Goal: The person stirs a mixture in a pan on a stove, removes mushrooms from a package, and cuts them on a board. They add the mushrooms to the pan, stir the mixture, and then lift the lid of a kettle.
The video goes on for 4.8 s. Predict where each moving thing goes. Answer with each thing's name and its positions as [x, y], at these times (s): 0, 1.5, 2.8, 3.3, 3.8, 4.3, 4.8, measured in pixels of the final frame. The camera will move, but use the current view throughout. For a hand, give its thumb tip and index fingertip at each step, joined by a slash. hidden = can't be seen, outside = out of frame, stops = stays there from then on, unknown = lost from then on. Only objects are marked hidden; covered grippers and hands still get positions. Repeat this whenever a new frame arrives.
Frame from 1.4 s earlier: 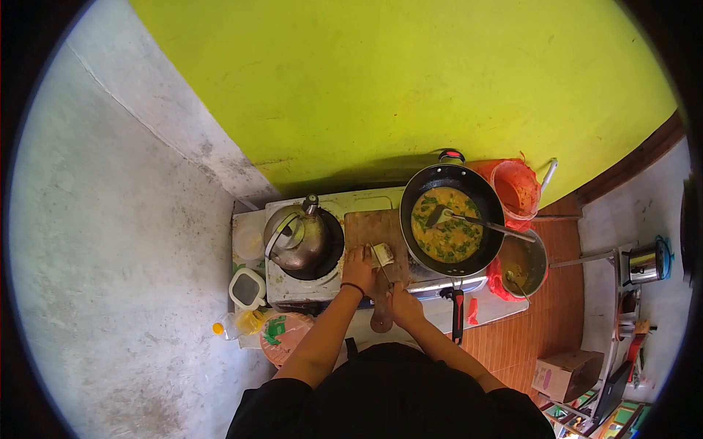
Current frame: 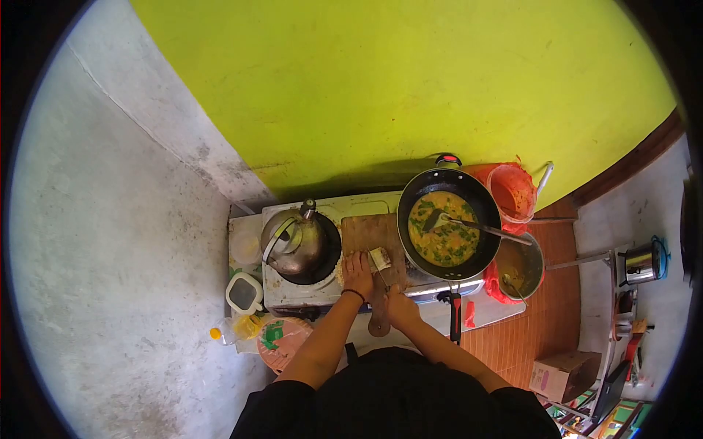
bunch of enoki mushrooms: [366, 266] [366, 267] [372, 265] [367, 267] [363, 285] stops
left hand: [369, 274]/[361, 253] [365, 274]/[362, 252] [374, 281]/[365, 262] [375, 273]/[363, 265] [363, 270]/[363, 267] [361, 273]/[360, 270] [360, 274]/[363, 274]
right hand: [385, 298]/[395, 295] [386, 293]/[396, 288] [385, 290]/[394, 279] [384, 293]/[392, 278] [382, 277]/[378, 250] [387, 268]/[376, 252] [380, 264]/[381, 259]

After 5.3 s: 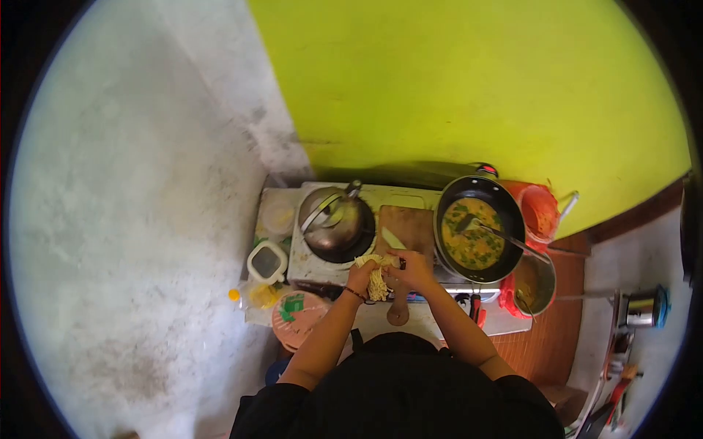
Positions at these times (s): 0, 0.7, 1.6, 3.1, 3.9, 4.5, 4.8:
bunch of enoki mushrooms: [375, 278] [300, 335] [413, 275] [452, 271] [486, 269] [483, 263] [485, 258]
mushroom root end in wrapper: [391, 261] [294, 305] [303, 321] stops
left hand: [375, 262]/[380, 263] [291, 325]/[287, 314] [413, 262]/[423, 260] [456, 261]/[459, 259] [488, 255]/[492, 254] [485, 252]/[487, 247] [486, 249]/[487, 243]
right hand: [388, 270]/[391, 249] [296, 321]/[285, 311] [426, 267]/[424, 258] [459, 274]/[463, 263] [495, 263]/[489, 260] [489, 256]/[486, 256] [496, 254]/[496, 251]

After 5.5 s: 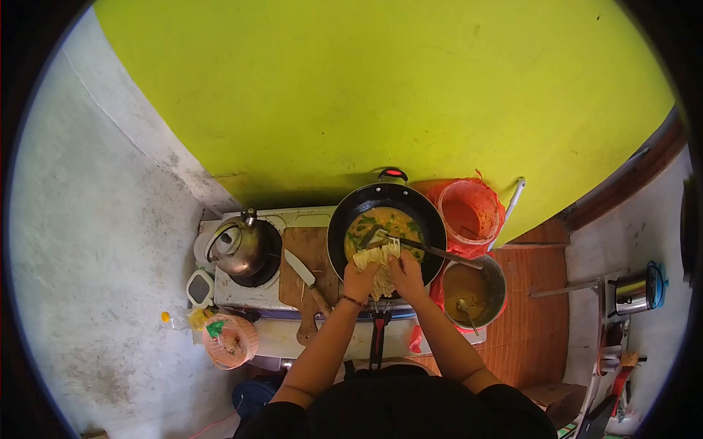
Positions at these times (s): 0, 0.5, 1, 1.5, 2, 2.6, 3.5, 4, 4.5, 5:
bunch of enoki mushrooms: [379, 269] [378, 269] [376, 258] [374, 262] [372, 264] [345, 272] [352, 271] [358, 273] [368, 272] [378, 268]
left hand: [376, 262]/[376, 252] [376, 260]/[380, 251] [379, 249]/[378, 242] [376, 251]/[377, 245] [364, 252]/[367, 247] [333, 256]/[340, 253] [342, 257]/[348, 251] [358, 258]/[364, 251] [376, 264]/[382, 257] [375, 258]/[380, 254]
right hand: [389, 258]/[393, 260] [386, 260]/[386, 258] [384, 254]/[385, 245] [381, 257]/[379, 246] [384, 251]/[379, 244] [388, 254]/[389, 244] [381, 261]/[376, 253] [372, 268]/[371, 258] [365, 280]/[362, 266] [380, 266]/[379, 261]

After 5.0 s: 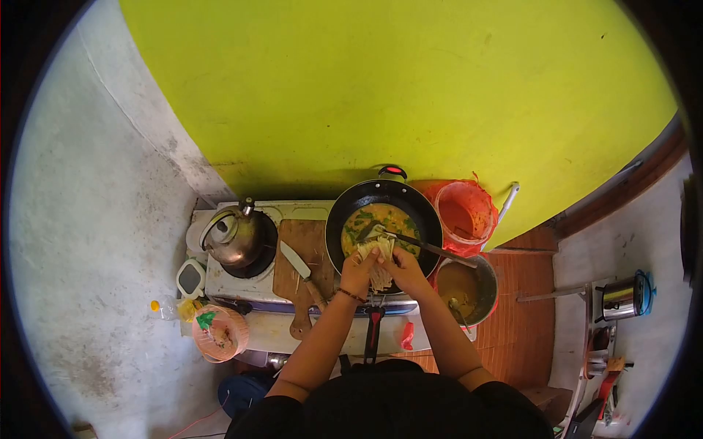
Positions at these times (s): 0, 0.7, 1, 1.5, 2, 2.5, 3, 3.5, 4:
bunch of enoki mushrooms: [378, 261] [376, 262] [374, 262] [372, 260] [387, 235] [380, 243] [383, 243] stops
left hand: [375, 251]/[380, 248] [377, 254]/[383, 247] [370, 254]/[380, 250] [359, 239]/[375, 240] [341, 241]/[362, 240] [326, 247]/[348, 244] [328, 248]/[350, 245] stops
right hand: [381, 259]/[378, 255] [376, 265]/[375, 254] [370, 272]/[371, 260] [364, 267]/[362, 261] [388, 215]/[386, 210] [389, 221]/[395, 208] [393, 218]/[395, 204] [400, 213]/[399, 204] [403, 202]/[405, 199]

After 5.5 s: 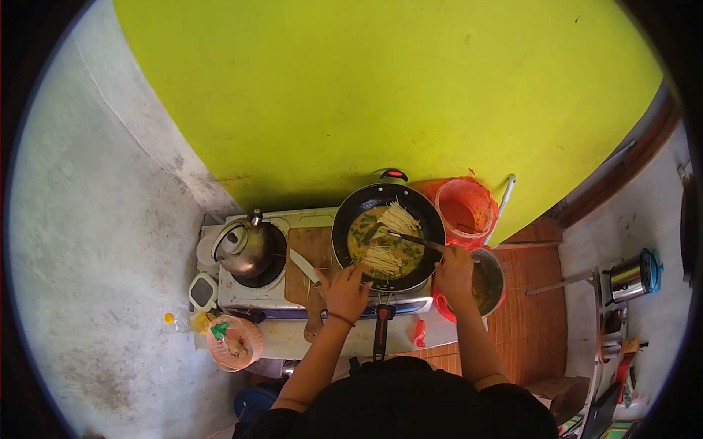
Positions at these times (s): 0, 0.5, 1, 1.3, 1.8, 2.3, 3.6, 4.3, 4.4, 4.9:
long-handled dark cooking spoon: [414, 239] [416, 249] [434, 258] [427, 256] [421, 261] [416, 260] [414, 281] [411, 284] [411, 279] [416, 283]
left hand: [370, 281]/[362, 262] [375, 330]/[378, 335] [381, 340]/[382, 338] [381, 340]/[382, 338] [382, 339]/[383, 338] [386, 316]/[389, 321] stops
right hand: [440, 265]/[443, 249] [449, 269]/[448, 254] [449, 293]/[448, 271] [445, 294]/[442, 275] [440, 296]/[436, 276] [432, 299]/[430, 281] [439, 317]/[431, 298] [434, 313]/[426, 293] [434, 311]/[428, 292] [445, 316]/[437, 298]

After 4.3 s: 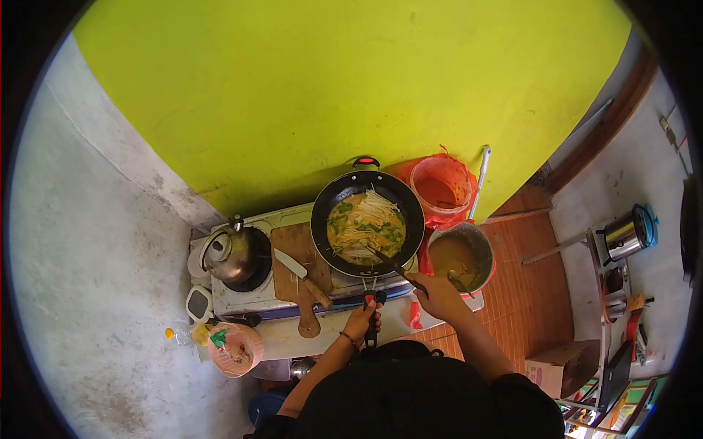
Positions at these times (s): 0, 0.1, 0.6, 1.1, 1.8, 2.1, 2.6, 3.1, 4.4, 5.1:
long-handled dark cooking spoon: [393, 266] [392, 261] [397, 264] [396, 272] [390, 257] [395, 263] [400, 269] [393, 250] [386, 258] [387, 261]
right hand: [418, 291]/[407, 272] [418, 289]/[408, 271] [429, 293]/[418, 275] [427, 301]/[415, 285] [416, 288]/[409, 269] [425, 291]/[414, 274] [430, 295]/[418, 279] [424, 281]/[420, 266] [413, 276]/[406, 274] [412, 277]/[405, 277]

